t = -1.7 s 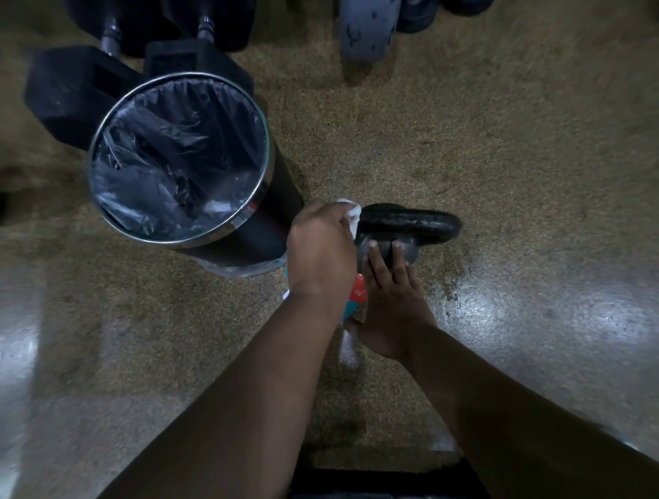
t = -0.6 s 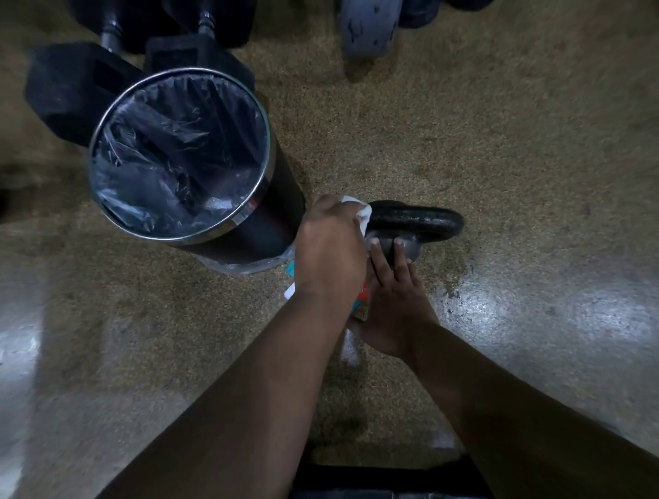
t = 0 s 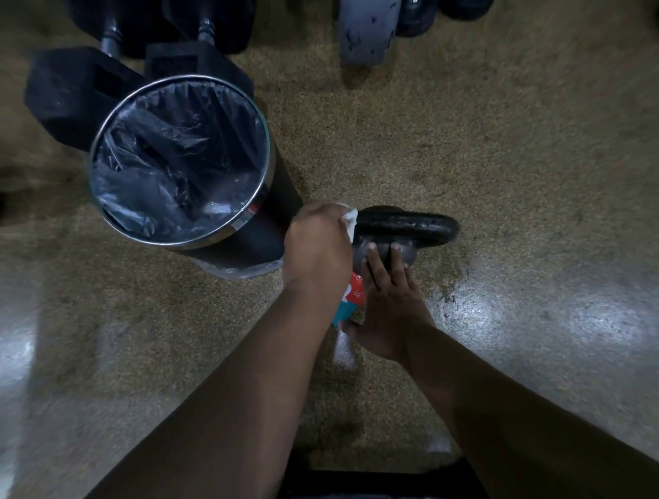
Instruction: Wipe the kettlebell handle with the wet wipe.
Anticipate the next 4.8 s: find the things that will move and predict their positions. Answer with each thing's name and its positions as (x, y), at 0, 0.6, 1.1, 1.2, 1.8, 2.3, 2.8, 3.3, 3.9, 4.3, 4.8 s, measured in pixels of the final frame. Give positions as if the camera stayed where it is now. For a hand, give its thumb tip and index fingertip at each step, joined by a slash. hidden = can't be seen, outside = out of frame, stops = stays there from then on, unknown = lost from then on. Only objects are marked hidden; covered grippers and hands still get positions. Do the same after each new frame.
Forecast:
white wet wipe: (350, 219) (367, 217) (354, 217) (357, 219) (367, 215) (356, 215) (356, 215) (362, 216) (357, 215) (362, 214) (365, 217)
left hand: (340, 215)/(349, 210) (358, 219)/(368, 210) (343, 222)/(354, 221) (346, 229)/(357, 229) (360, 216)/(370, 214) (345, 221)/(356, 214) (349, 227)/(354, 216) (362, 223)/(364, 219) (350, 223)/(356, 214) (352, 222)/(362, 215) (359, 227)/(365, 225)

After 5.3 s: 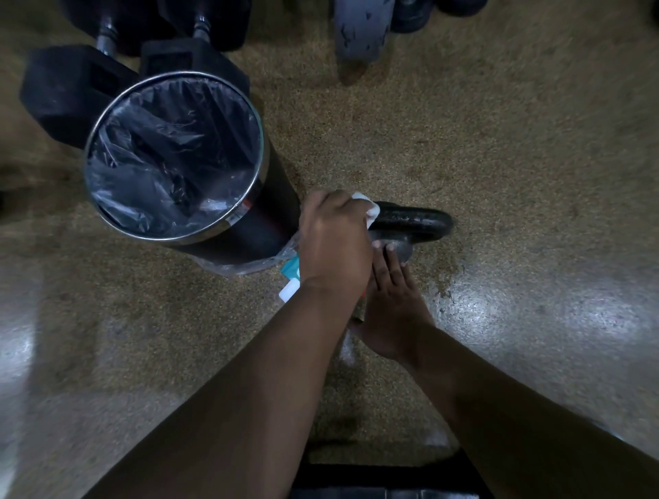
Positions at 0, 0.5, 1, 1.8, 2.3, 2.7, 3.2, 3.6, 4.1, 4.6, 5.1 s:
white wet wipe: (368, 208) (369, 205) (363, 208) (371, 207) (360, 209) (366, 208) (365, 207) (370, 209) (372, 207) (359, 209) (396, 250)
left hand: (365, 220)/(368, 215) (370, 207)/(373, 208) (357, 213)/(360, 213) (364, 212)/(367, 206) (355, 223)/(360, 213) (358, 208)/(363, 201) (356, 196)/(359, 193) (363, 196)/(368, 194) (367, 220)/(374, 210) (351, 212)/(358, 202) (389, 258)/(392, 250)
right hand: (342, 311)/(373, 248) (340, 311)/(373, 248) (342, 312)/(373, 248) (341, 315)/(371, 249) (342, 317)/(371, 249) (340, 318)/(370, 248) (341, 319)/(371, 250) (340, 319)/(371, 250) (339, 319)/(369, 250) (349, 313)/(368, 250) (397, 260)/(398, 239)

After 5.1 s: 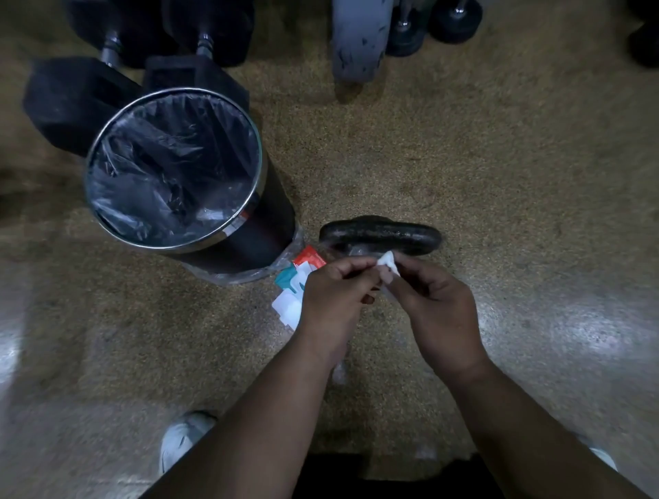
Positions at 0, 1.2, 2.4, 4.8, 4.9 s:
white wet wipe: (387, 263) (395, 229) (387, 229) (398, 234) (392, 248)
left hand: (380, 271)/(383, 263) (376, 278)/(360, 244) (383, 299)/(359, 246) (395, 293)/(376, 255) (395, 292)/(371, 255)
right hand: (387, 273)/(389, 253) (403, 228)/(396, 225) (395, 236)/(384, 229) (400, 244)/(395, 234) (398, 253)/(391, 245)

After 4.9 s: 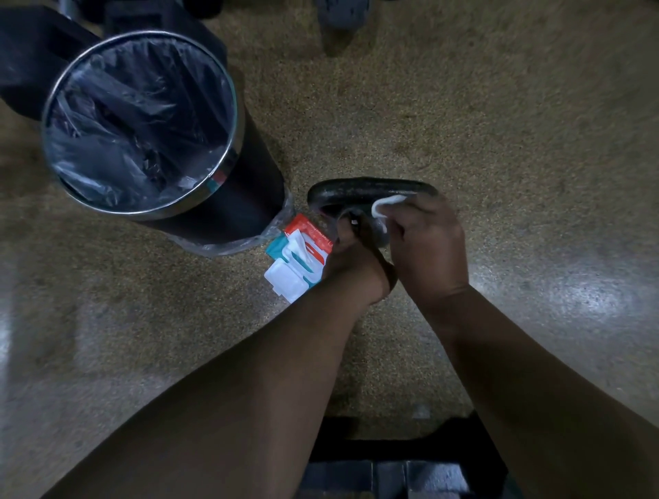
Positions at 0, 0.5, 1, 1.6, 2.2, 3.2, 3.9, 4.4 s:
white wet wipe: (384, 206) (391, 185) (400, 187) (401, 184) (400, 178) (399, 182) (407, 180) (406, 191)
left hand: (389, 255)/(364, 218) (386, 262)/(353, 207) (384, 266)/(349, 208) (380, 272)/(368, 208) (389, 276)/(369, 209) stops
right hand: (390, 210)/(383, 203) (396, 195)/(392, 184) (412, 193)/(397, 187) (408, 189)/(399, 178) (407, 182)/(396, 173) (406, 184)/(398, 175) (415, 181)/(404, 176) (410, 195)/(407, 185)

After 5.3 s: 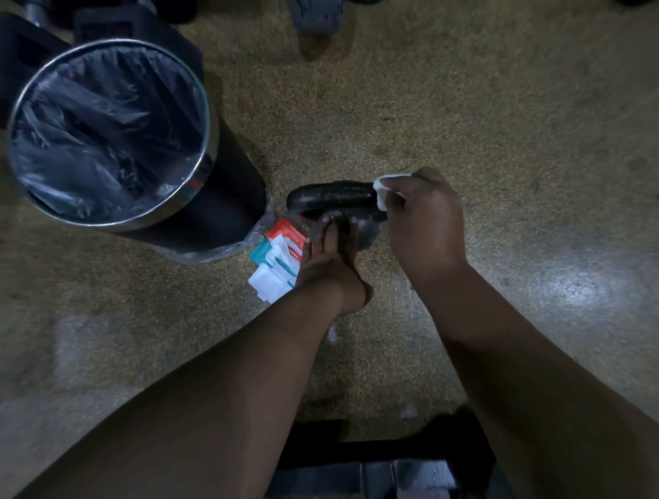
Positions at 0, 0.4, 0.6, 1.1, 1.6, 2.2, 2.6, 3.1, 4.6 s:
white wet wipe: (383, 187) (390, 190) (380, 192) (392, 192) (384, 191) (392, 196) (387, 192) (399, 192) (401, 194)
right hand: (390, 189)/(381, 181) (397, 188)/(388, 181) (385, 195)/(380, 185) (401, 192)/(391, 186) (392, 191)/(382, 184) (397, 200)/(391, 190) (393, 194)/(387, 186) (409, 192)/(398, 184) (408, 197)/(400, 187)

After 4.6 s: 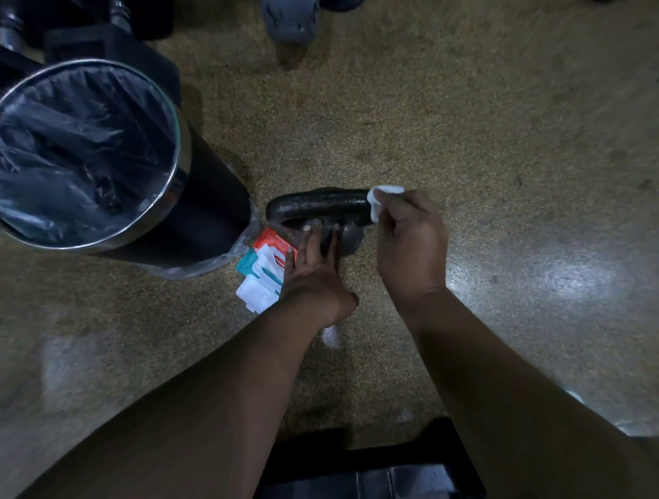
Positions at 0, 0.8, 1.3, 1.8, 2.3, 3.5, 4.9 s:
left hand: (351, 294)/(332, 221) (356, 291)/(334, 222) (356, 292)/(335, 221) (358, 290)/(334, 222) (359, 277)/(335, 217) (359, 290)/(332, 221) (361, 293)/(338, 225)

